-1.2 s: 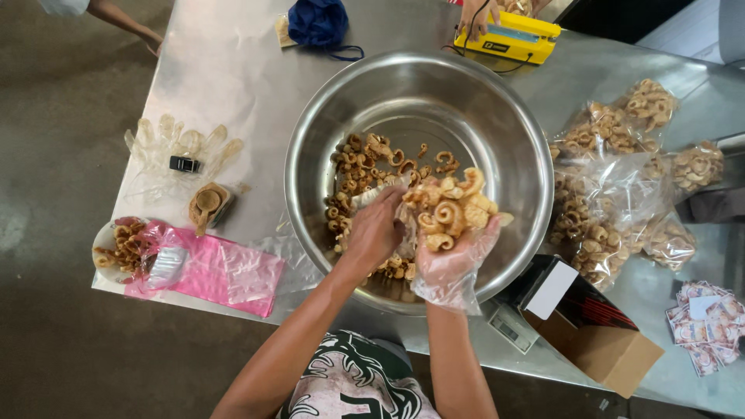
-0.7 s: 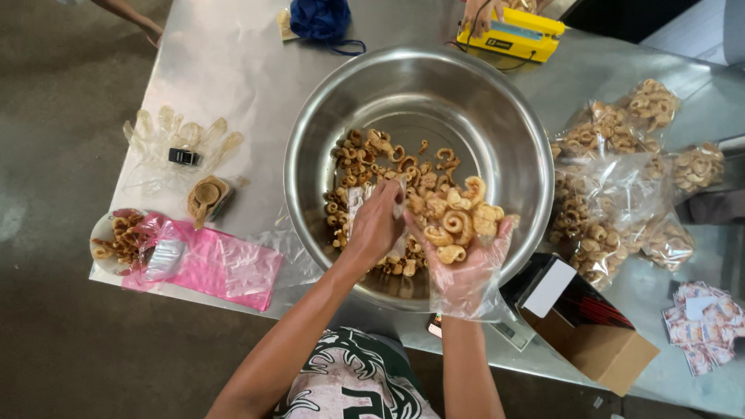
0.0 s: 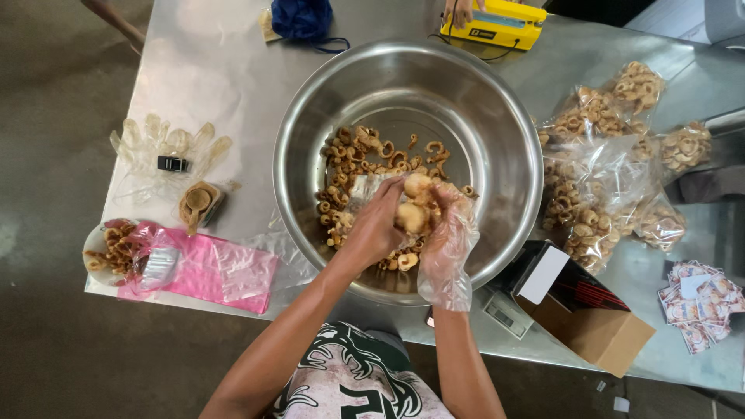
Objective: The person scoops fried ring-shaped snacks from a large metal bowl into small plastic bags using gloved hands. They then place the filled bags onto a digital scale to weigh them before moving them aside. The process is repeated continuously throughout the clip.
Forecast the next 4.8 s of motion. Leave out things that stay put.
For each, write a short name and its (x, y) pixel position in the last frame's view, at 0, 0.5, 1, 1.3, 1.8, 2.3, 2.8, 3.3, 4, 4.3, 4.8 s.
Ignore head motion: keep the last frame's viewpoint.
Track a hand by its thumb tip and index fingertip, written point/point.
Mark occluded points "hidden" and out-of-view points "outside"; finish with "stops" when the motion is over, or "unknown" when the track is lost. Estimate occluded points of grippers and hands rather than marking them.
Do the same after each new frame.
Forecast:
small clear plastic bag: (375, 200) (392, 196) (387, 204) (402, 213) (407, 205) (404, 206) (391, 197) (312, 205) (312, 213) (334, 209) (353, 212)
handful of fried ring snacks: (419, 205) (415, 190) (447, 203) (453, 194) (441, 200) (420, 206) hidden hidden hidden hidden hidden
handful of fried ring snacks: hidden hidden hidden hidden hidden hidden hidden hidden (385, 213) (429, 195) (416, 187)
left hand: (399, 232)/(406, 181) (409, 231)/(399, 174) (373, 225)/(390, 181) (391, 221)/(407, 196) (408, 234)/(413, 188) (401, 239)/(408, 187) (376, 223)/(373, 174) (296, 244)/(279, 187) (298, 250)/(280, 191) (328, 241)/(314, 181) (370, 245)/(349, 181)
right hand: (452, 206)/(446, 193) (400, 215)/(426, 169) (444, 203)/(463, 177) (444, 198)/(471, 181) (429, 214)/(457, 194) (422, 238)/(425, 206) (471, 196)/(466, 201) (383, 214)/(376, 219) (413, 196)/(382, 189) (472, 187)/(426, 165) (457, 187)/(426, 159)

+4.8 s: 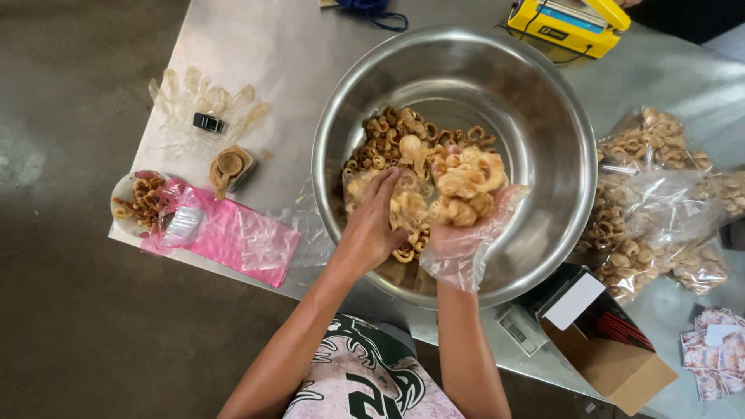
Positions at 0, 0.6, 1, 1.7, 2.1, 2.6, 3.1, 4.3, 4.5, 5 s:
small clear plastic bag: (393, 200) (396, 195) (380, 193) (375, 194) (394, 195) (421, 200) (397, 206) (506, 260) (597, 328) (662, 365)
handful of fried ring snacks: hidden hidden hidden (398, 233) (470, 203) (445, 194) hidden hidden hidden hidden
left hand: (405, 235)/(394, 169) (395, 224)/(384, 155) (369, 228)/(357, 159) (361, 231)/(344, 162) (385, 226)/(376, 156) (412, 238)/(403, 166) (387, 239)/(372, 175) (508, 283)/(572, 241) (605, 313)/(735, 340) (710, 340)/outside
right hand: (512, 191)/(479, 156) (509, 176)/(498, 174) (435, 224)/(425, 227) (417, 204)/(394, 205) (506, 193)/(463, 175) (479, 206)/(474, 154) (467, 199)/(466, 200) (575, 343)/(561, 334) (584, 397)/(574, 389) outside

